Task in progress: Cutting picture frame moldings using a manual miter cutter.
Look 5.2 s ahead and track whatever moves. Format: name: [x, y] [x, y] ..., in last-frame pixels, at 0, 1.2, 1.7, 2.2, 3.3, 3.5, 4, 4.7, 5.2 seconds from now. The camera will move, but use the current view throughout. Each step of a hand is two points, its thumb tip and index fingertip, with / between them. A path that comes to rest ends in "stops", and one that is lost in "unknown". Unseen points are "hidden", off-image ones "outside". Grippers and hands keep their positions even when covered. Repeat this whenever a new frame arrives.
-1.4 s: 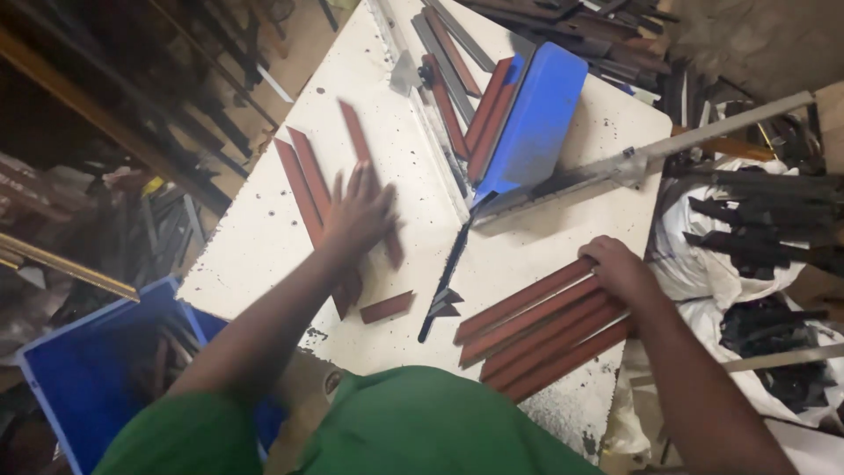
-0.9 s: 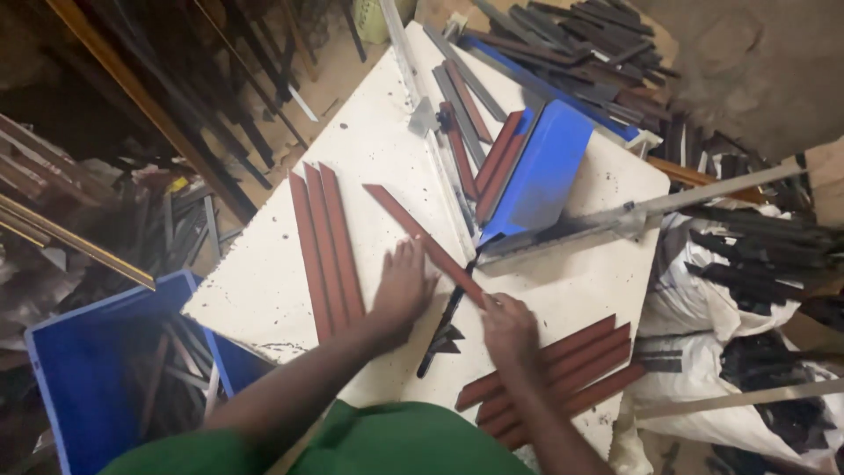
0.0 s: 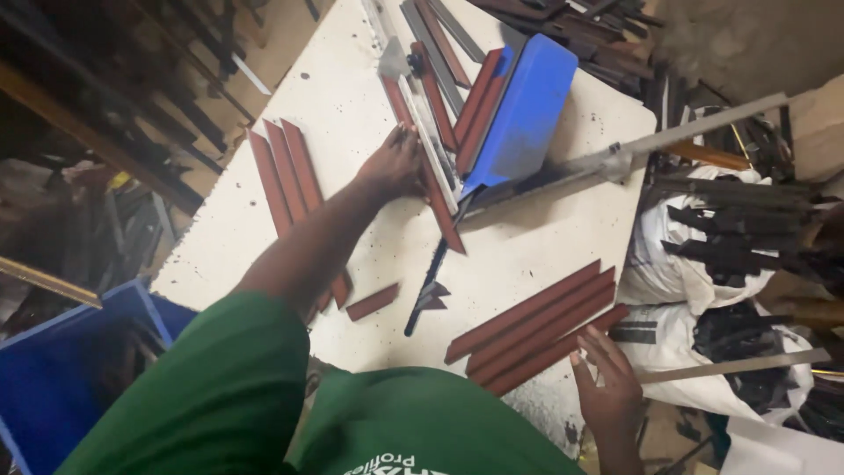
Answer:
reddish-brown molding strip: [425, 169] [313, 212] stops
reddish-brown molding strip: [524, 311] [393, 270] [402, 188] [404, 168] [384, 201] [398, 190] [398, 165] [408, 148] [335, 220]
reddish-brown molding strip: [541, 321] [541, 321] [541, 321] [541, 321] [541, 321] [541, 321] [541, 321] [541, 321] [519, 272]
left hand: [424, 200]/[419, 140] [412, 260]/[395, 228] [403, 179]/[400, 150] [418, 198]/[402, 135] [405, 214]/[390, 179] [420, 198]/[411, 169] [415, 203]/[406, 148] [420, 179]/[411, 128] [369, 236]/[361, 201]
right hand: [569, 358]/[578, 342] [483, 306]/[491, 280] [576, 347]/[602, 324] [599, 336]/[622, 314] [575, 299]/[573, 284] [572, 320]/[571, 304] [598, 335]/[596, 318] [588, 292]/[580, 268] [570, 294]/[560, 279]

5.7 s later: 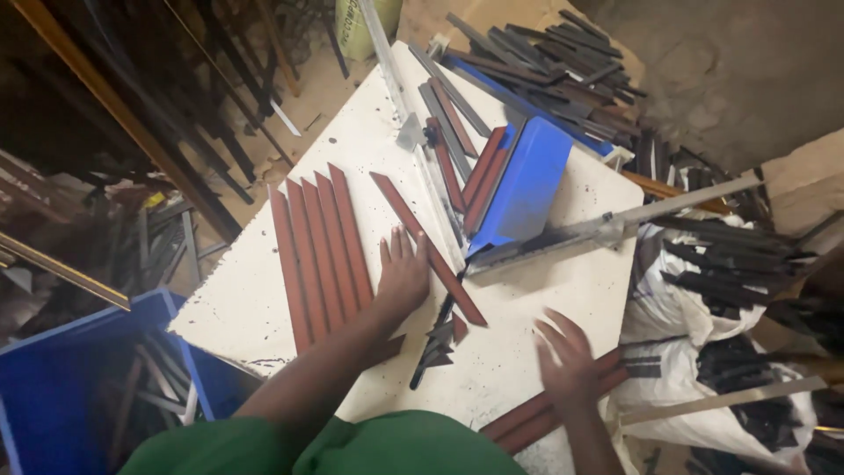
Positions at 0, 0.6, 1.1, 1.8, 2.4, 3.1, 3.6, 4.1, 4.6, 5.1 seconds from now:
reddish-brown molding strip: [429, 251] [446, 213] [452, 199] [388, 229] [347, 235] stops
reddish-brown molding strip: [543, 400] [543, 400] [543, 400] [543, 310] [427, 244] [438, 203] [407, 204] [359, 229] stops
reddish-brown molding strip: [553, 417] [553, 417] [553, 417] [553, 417] [553, 417] [553, 417] [552, 391] [405, 256] [427, 231] [435, 210]
left hand: [424, 264]/[419, 232] [437, 229]/[437, 188] [446, 230]/[443, 174] [396, 263]/[387, 233] [426, 239]/[423, 212] [437, 215]/[432, 166] [424, 248]/[415, 188] [422, 288]/[411, 254] [424, 244]/[429, 214] [443, 244]/[433, 189]
right hand: [532, 343]/[533, 325] [594, 398]/[595, 385] [615, 388]/[618, 374] [587, 340]/[586, 317] [581, 383]/[593, 362] [612, 397]/[627, 376] [616, 363]/[604, 345] [472, 327]/[482, 300] [568, 401]/[585, 376] [597, 407]/[616, 384]

